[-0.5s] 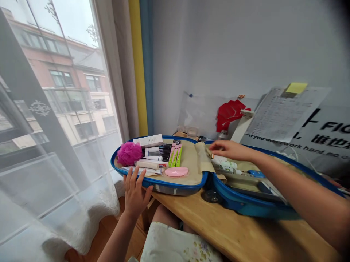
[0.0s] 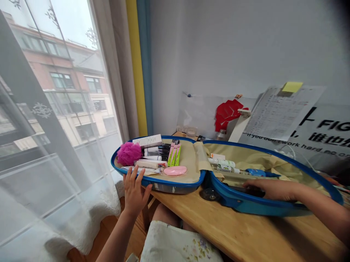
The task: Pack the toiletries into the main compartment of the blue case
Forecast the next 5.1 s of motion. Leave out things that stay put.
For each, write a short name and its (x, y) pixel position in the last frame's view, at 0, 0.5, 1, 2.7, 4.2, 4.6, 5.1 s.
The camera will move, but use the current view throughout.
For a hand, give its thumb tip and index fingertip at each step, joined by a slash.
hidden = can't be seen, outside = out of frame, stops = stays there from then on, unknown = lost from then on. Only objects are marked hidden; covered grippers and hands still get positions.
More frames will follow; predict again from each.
black cylindrical bottle: (245, 175) (241, 158) (144, 163) (152, 171) stops
white and pale green tube: (224, 163) (224, 163) (224, 163) (219, 162) (149, 152) stops
left hand: (149, 182)/(143, 168) (148, 182)/(142, 168) (147, 181)/(135, 167) (148, 172)/(150, 161) stops

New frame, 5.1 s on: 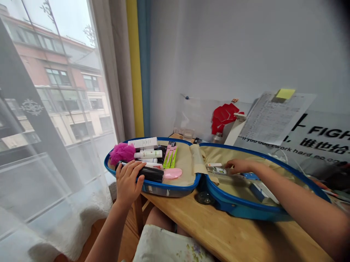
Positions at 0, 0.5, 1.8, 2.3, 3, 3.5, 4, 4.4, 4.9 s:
white and pale green tube: (149, 154) (149, 154) (149, 154) (149, 154) (147, 153) (155, 160) (143, 162) stops
white tube with dark print: (218, 170) (218, 170) (142, 159) (143, 159) (146, 158) stops

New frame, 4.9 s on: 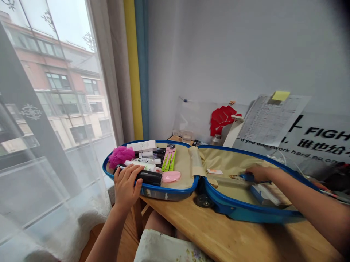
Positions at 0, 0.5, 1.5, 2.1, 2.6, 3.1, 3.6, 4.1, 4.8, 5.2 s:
blue bottle with dark cap: (249, 177) (237, 152) (142, 154) (146, 154) stops
small white and orange box: (215, 172) (215, 172) (215, 172) (215, 172) (214, 166) (203, 146) (179, 158) (178, 160) (176, 163) (176, 163)
right hand: (241, 171)/(243, 171) (232, 149)/(234, 149) (143, 152)/(145, 150) (221, 171)/(221, 168) (214, 168)/(216, 167) (208, 147)/(202, 139) (181, 162)/(177, 163) unknown

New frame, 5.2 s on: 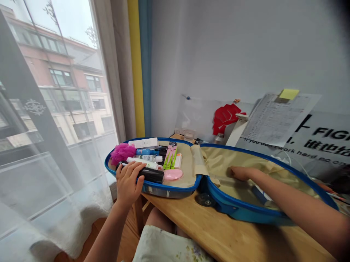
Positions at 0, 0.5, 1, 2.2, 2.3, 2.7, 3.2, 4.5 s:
small gold hair clip: (230, 173) (211, 147) (171, 163) (172, 163) (173, 162) (171, 165) (174, 164) hidden
pack of cotton swabs: (284, 194) (284, 194) (284, 194) (284, 194) (284, 194) (284, 194) (284, 194) (204, 149)
right hand: (227, 175)/(228, 174) (213, 150)/(208, 150) (175, 164)/(167, 164) (168, 161)/(169, 162) (169, 160)/(169, 160) (174, 167)/(171, 164) (172, 158)/(173, 160) (197, 156)/(196, 138)

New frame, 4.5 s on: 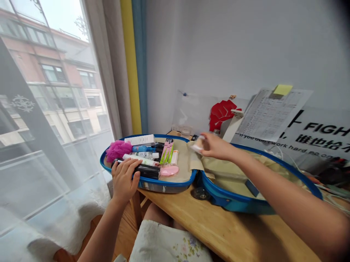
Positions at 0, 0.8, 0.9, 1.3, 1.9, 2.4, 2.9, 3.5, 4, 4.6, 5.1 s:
black cylindrical bottle: (143, 170) (143, 170) (143, 171) (143, 171) (142, 171) (142, 170) (142, 170) (131, 149) stops
pack of cotton swabs: (199, 145) (170, 152) stops
white box with blue ends: (255, 189) (255, 189) (255, 189) (265, 191) (249, 166) (163, 149) (161, 154) (169, 151) stops
open blue suitcase: (211, 175) (211, 175) (211, 175) (211, 175) (211, 175) (211, 175) (211, 175) (211, 175) (215, 176) (209, 175) (199, 173)
left hand: (138, 170)/(141, 161) (137, 170)/(141, 162) (137, 170)/(141, 162) (138, 170)/(141, 161) (138, 170)/(141, 162) (137, 170)/(141, 161) (138, 170)/(141, 161) (155, 175)/(159, 161) (163, 176)/(167, 162) (146, 162)/(151, 152) (149, 146)/(150, 146)
right hand: (193, 152)/(192, 135) (187, 144)/(185, 132) (200, 144)/(198, 134) (246, 165)/(253, 168) (237, 161)/(242, 153) (167, 161)/(161, 139) (160, 165)/(156, 144) (243, 186)/(234, 178) (252, 204)/(251, 209) (220, 204)/(225, 212) (287, 217)/(270, 198)

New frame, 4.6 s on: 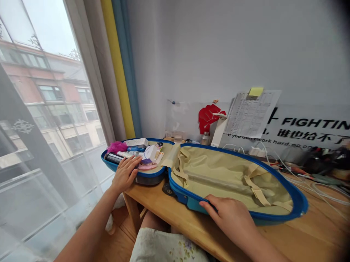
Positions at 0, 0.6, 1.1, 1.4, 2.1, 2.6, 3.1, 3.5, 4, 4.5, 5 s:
long white carton: (136, 143) (136, 143) (136, 143) (136, 143) (136, 143) (136, 143) (136, 143) (136, 143) (136, 143) (143, 141) (143, 140)
white box with blue ends: (150, 154) (150, 154) (153, 150) (155, 147) (160, 138) (240, 187) (246, 195) (251, 195) (242, 194) stops
open blue suitcase: (194, 175) (186, 174) (185, 172) (189, 171) stops
left hand: (137, 168)/(142, 159) (139, 154)/(141, 153) (157, 153)/(147, 149) unknown
right hand: (203, 199)/(209, 207) (259, 204)/(249, 190) (274, 208)/(260, 188) (275, 213)/(267, 192) (275, 212)/(267, 192) (275, 213)/(267, 193) (274, 213)/(266, 193) (274, 213)/(265, 193) (276, 213)/(267, 193) (277, 215)/(267, 194) (278, 216)/(269, 193)

